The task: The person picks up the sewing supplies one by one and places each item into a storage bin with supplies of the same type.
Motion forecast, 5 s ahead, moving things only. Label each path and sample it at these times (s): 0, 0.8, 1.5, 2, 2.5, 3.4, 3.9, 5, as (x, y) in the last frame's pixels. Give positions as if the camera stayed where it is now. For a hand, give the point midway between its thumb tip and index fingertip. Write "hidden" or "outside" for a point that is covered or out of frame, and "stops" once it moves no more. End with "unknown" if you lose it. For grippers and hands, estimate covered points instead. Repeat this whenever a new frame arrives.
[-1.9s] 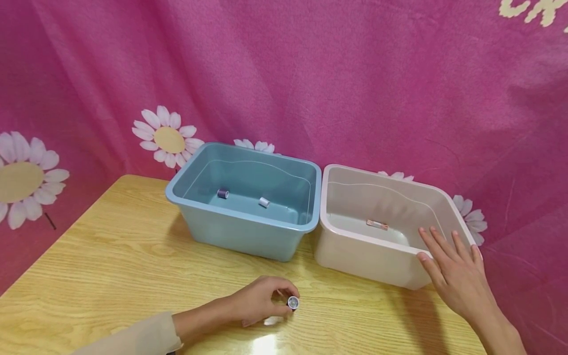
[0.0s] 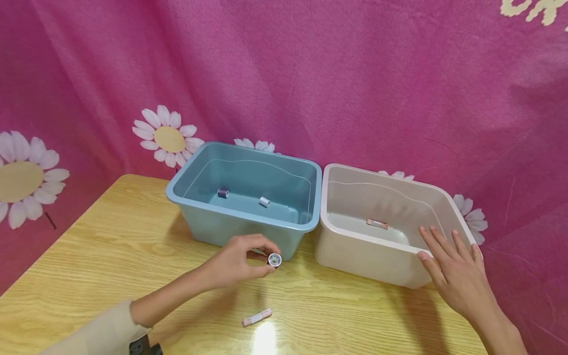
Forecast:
black thread spool: (274, 260) (264, 227) (258, 209) (256, 200) (257, 192) (260, 186) (261, 190) (257, 185)
left hand: (281, 261) (272, 229) (267, 211) (264, 202) (264, 194) (267, 188) (267, 193) (264, 187)

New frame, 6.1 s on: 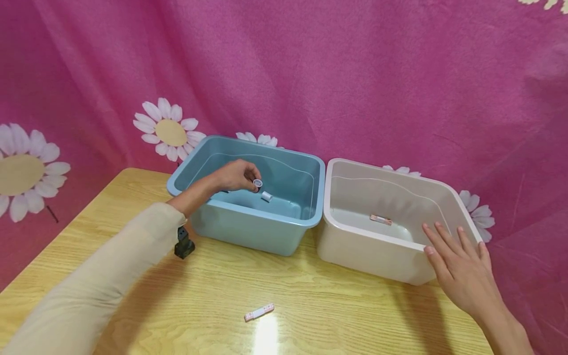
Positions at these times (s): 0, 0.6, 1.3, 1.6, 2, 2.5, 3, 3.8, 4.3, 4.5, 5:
black thread spool: (257, 185) (255, 188) (253, 197) stops
left hand: (262, 188) (261, 189) (263, 182) (265, 179) (265, 172) (265, 165) (264, 170) (241, 190) (234, 196) (234, 196) unknown

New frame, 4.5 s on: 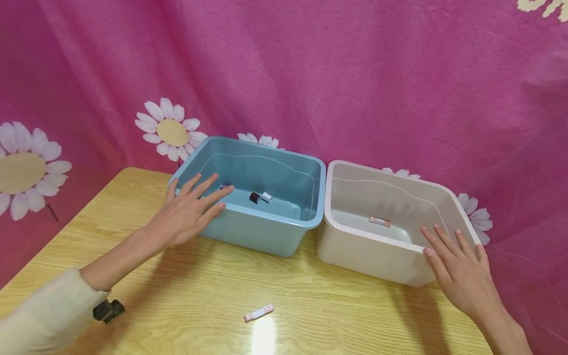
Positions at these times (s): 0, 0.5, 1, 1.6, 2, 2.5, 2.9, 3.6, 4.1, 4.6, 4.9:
pink thread skein with white label: (259, 313) (259, 313) (259, 313) (259, 313) (259, 313) (259, 313) (259, 313) (259, 312) (259, 310) (261, 306) (266, 297)
right hand: (423, 237) (420, 235) (342, 271) (307, 276) (289, 281) (275, 290) (264, 297) (264, 306) (265, 305) (267, 302) (271, 292)

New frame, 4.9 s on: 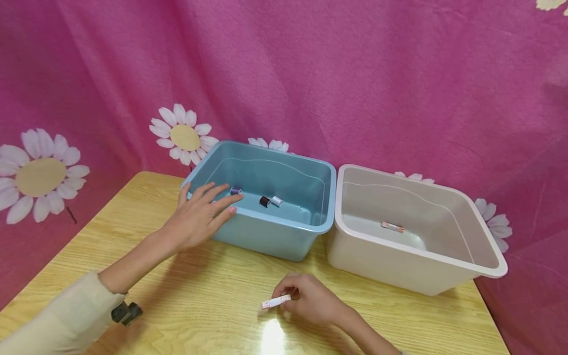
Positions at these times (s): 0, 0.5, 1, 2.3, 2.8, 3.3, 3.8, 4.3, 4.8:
pink thread skein with white label: (276, 302) (290, 282) (310, 266) (363, 225) (374, 218) (381, 214) (387, 212) (388, 215) (387, 217)
right hand: (281, 297) (295, 279) (314, 264) (363, 227) (374, 219) (379, 217) (387, 214) (389, 216) (388, 220)

